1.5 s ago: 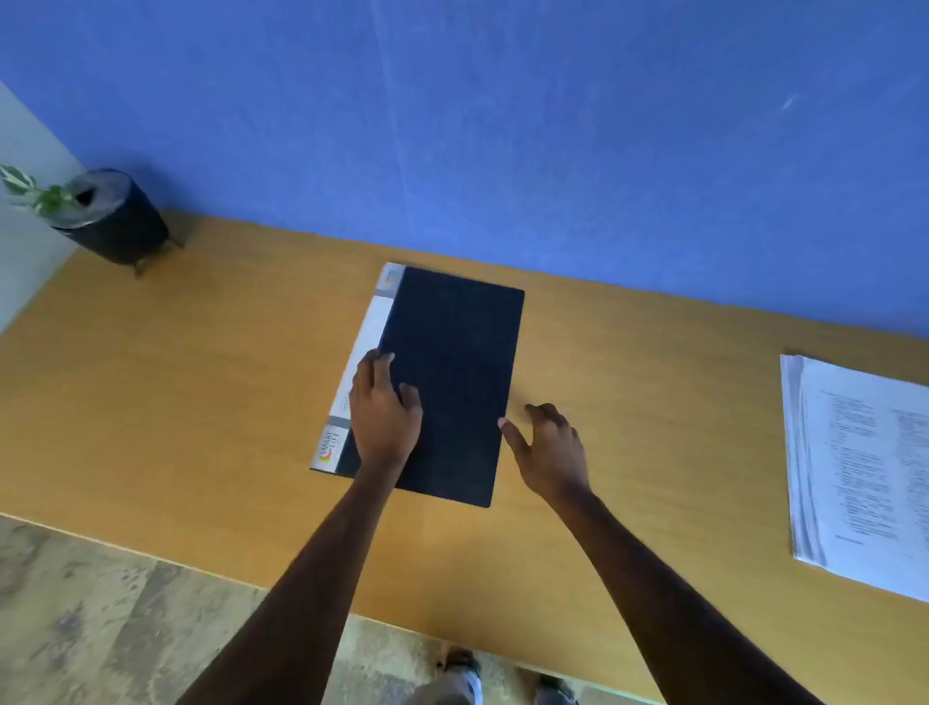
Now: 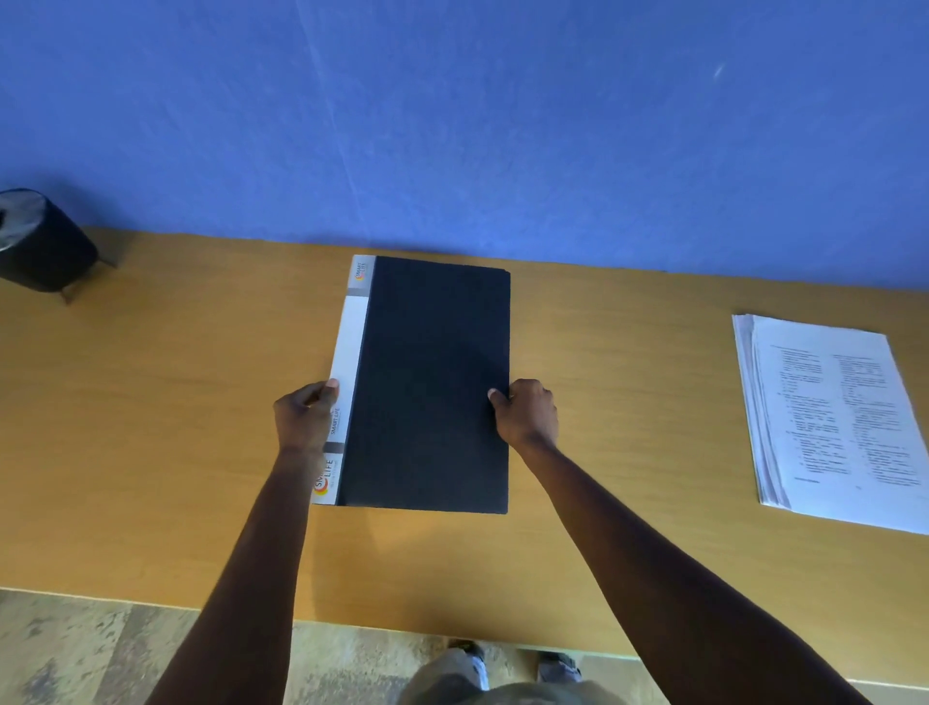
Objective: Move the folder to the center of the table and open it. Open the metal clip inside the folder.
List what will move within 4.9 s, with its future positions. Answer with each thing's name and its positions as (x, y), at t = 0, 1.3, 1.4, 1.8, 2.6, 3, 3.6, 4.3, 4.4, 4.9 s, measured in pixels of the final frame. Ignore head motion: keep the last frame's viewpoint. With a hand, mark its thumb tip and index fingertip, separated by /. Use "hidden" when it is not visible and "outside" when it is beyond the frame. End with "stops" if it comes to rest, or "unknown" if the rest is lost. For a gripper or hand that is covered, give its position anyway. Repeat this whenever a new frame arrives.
black folder: (421, 381) (622, 430) (625, 431) (635, 425) (543, 419) (515, 421) stops
left hand: (341, 383)/(344, 384) (545, 423)/(540, 457) (547, 424)/(542, 455) (539, 419)/(534, 434) (351, 296)/(401, 327) (348, 339)/(354, 357) (472, 406)/(471, 403) (537, 431)/(533, 429) (537, 432)/(531, 430) (541, 434)/(516, 434)
right hand: (498, 391)/(508, 406) (699, 442)/(699, 449) (700, 441)/(701, 449) (733, 398)/(744, 442) (542, 463)/(532, 444) (594, 473)/(605, 452) (599, 430)/(617, 401) (582, 413)/(597, 383) stops

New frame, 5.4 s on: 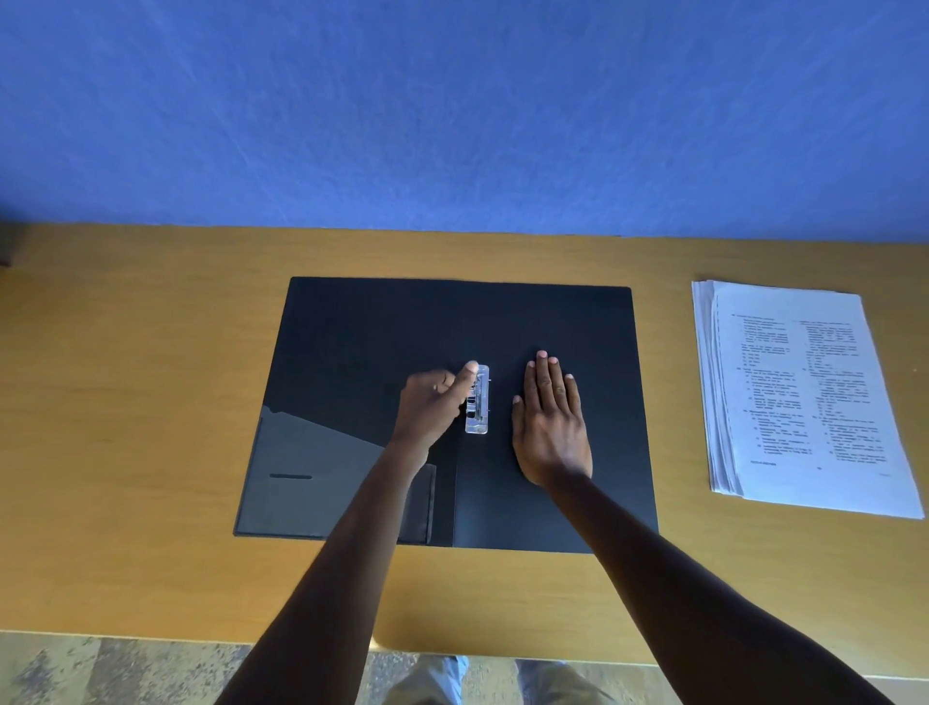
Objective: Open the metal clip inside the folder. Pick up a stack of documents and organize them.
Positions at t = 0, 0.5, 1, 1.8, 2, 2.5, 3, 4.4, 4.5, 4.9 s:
stack of printed documents: (801, 395) (801, 395) (801, 395) (801, 395) (801, 395) (794, 397) (782, 396) (792, 395) (795, 398) (800, 394)
left hand: (471, 363)/(460, 404) (452, 353)/(459, 359) (456, 457)/(459, 452) (561, 476)/(584, 448) (633, 450)/(642, 419) (722, 406)/(706, 394) (748, 405)/(727, 393) (744, 407)/(733, 397) (744, 409)/(735, 398) (735, 399)/(728, 394)
right hand: (524, 399)/(541, 368) (523, 399)/(539, 369) (522, 399)/(538, 365) (722, 408)/(747, 388) (811, 413)/(845, 400) (857, 394)/(895, 413) (831, 385)/(871, 397) (834, 383)/(842, 392) (843, 389)/(842, 396) (851, 398)/(840, 385)

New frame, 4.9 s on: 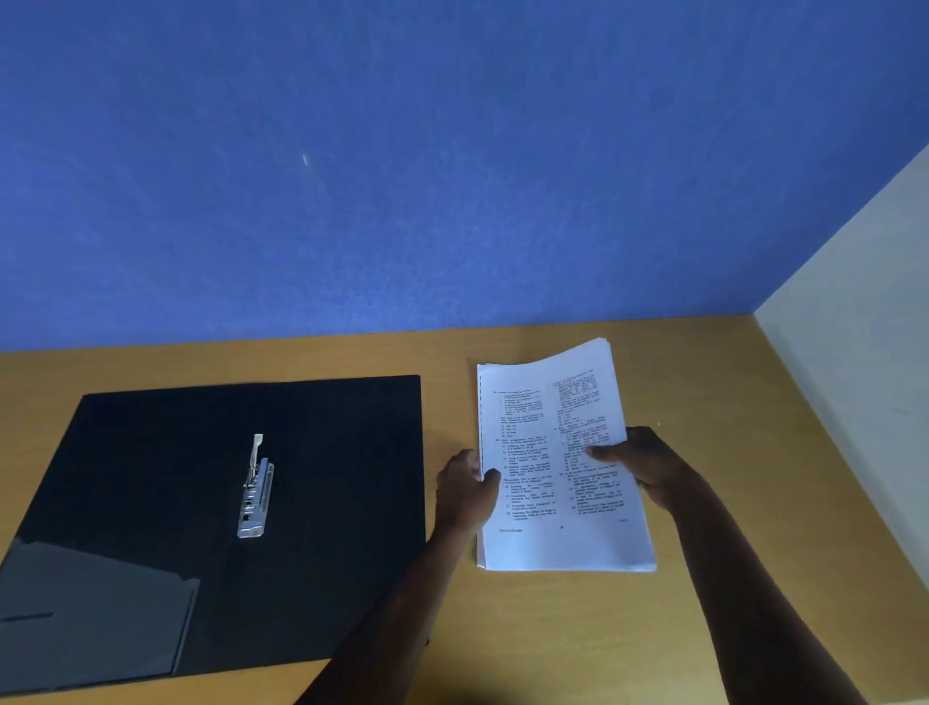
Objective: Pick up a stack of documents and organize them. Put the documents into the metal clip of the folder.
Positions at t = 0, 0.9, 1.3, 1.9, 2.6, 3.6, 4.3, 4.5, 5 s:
stack of printed documents: (556, 458) (553, 386) (566, 391) (565, 382) (566, 380) (397, 507) (373, 534) (375, 524) (345, 506)
left hand: (490, 470)/(490, 465) (510, 404)/(500, 379) (517, 406)/(511, 381) (520, 407)/(515, 383) (518, 404)/(515, 387) (329, 483)/(343, 479) (294, 508)/(307, 523) (282, 535)/(287, 538) (248, 553)/(253, 561)
right hand: (586, 456)/(580, 445) (589, 415)/(582, 396) (584, 422)/(585, 398) (586, 422)/(585, 398) (585, 418)/(585, 395) (427, 493)/(425, 486) (417, 529)/(412, 523) (417, 526)/(414, 521) (397, 508)/(389, 505)

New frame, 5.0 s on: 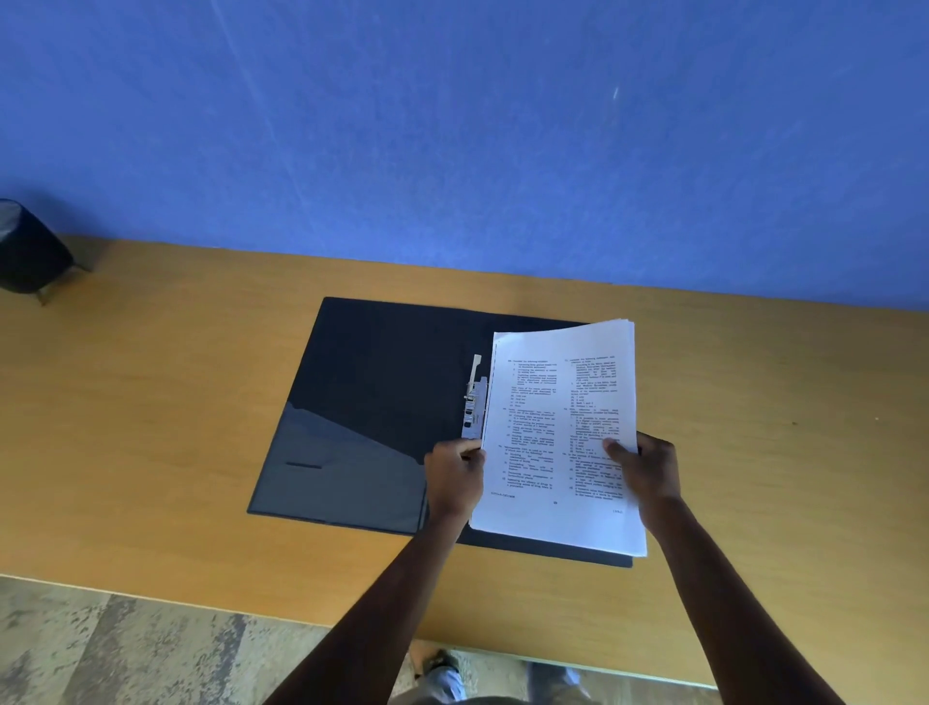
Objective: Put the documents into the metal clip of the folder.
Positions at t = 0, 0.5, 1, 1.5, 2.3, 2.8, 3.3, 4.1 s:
left hand: (477, 453)/(488, 460) (472, 452)/(480, 460) (469, 450)/(476, 457) (464, 445)/(469, 450) (465, 448)/(474, 438) (445, 405)/(458, 395) (472, 344)/(475, 366) (465, 369)/(460, 396)
right hand: (607, 444)/(603, 439) (604, 441)/(598, 440) (598, 438)/(593, 435) (592, 437)/(587, 437) (553, 423)/(574, 394) (550, 434)/(568, 402) stops

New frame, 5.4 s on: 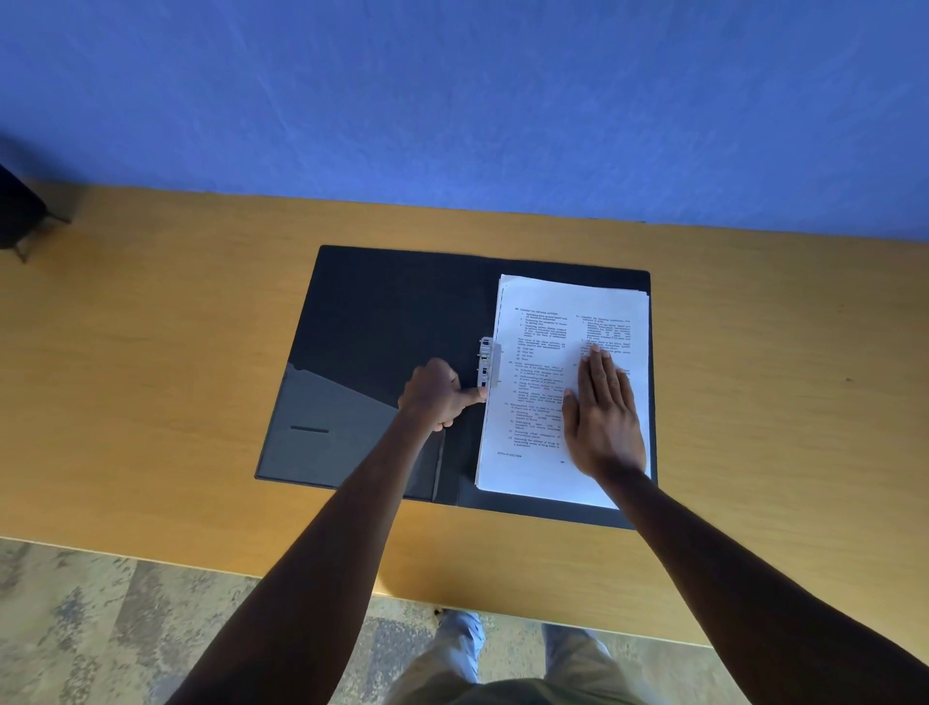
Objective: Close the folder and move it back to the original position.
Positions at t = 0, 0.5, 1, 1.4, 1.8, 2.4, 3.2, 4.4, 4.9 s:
black folder: (467, 378) (467, 378) (466, 385) (444, 387) (464, 390) (558, 389) (567, 394) (573, 389) (586, 351)
left hand: (488, 393)/(455, 405) (303, 396)/(271, 405) (298, 378)/(261, 396) (265, 344)/(276, 378) (333, 324)/(340, 309) (668, 381)/(613, 303) (496, 382)/(451, 371) (514, 399)/(504, 376) (509, 369)/(507, 339)
right hand: (573, 392)/(594, 361) (571, 395)/(592, 362) (571, 394)/(592, 364) (578, 389)/(598, 359) (646, 401)/(648, 414) (679, 337)/(637, 360) (654, 404)/(663, 405) (666, 393)/(660, 406) (695, 363)/(679, 359)

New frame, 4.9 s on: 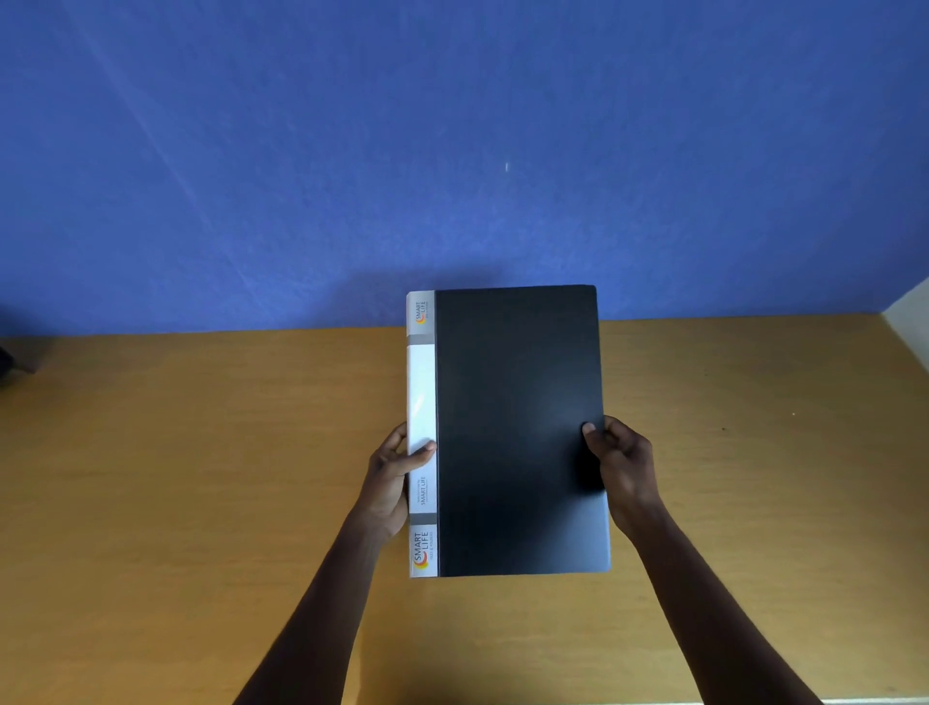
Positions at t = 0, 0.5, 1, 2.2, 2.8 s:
black folder: (507, 430) (486, 430) (412, 456) (292, 446) (287, 447)
left hand: (436, 452)/(435, 428) (416, 449)/(415, 420) (338, 463)/(335, 442) (212, 445)/(202, 443) (212, 445)/(201, 445)
right hand: (585, 428)/(573, 426) (566, 429)/(557, 437) (482, 442)/(474, 440) (348, 428)/(366, 431) (347, 416)/(370, 424)

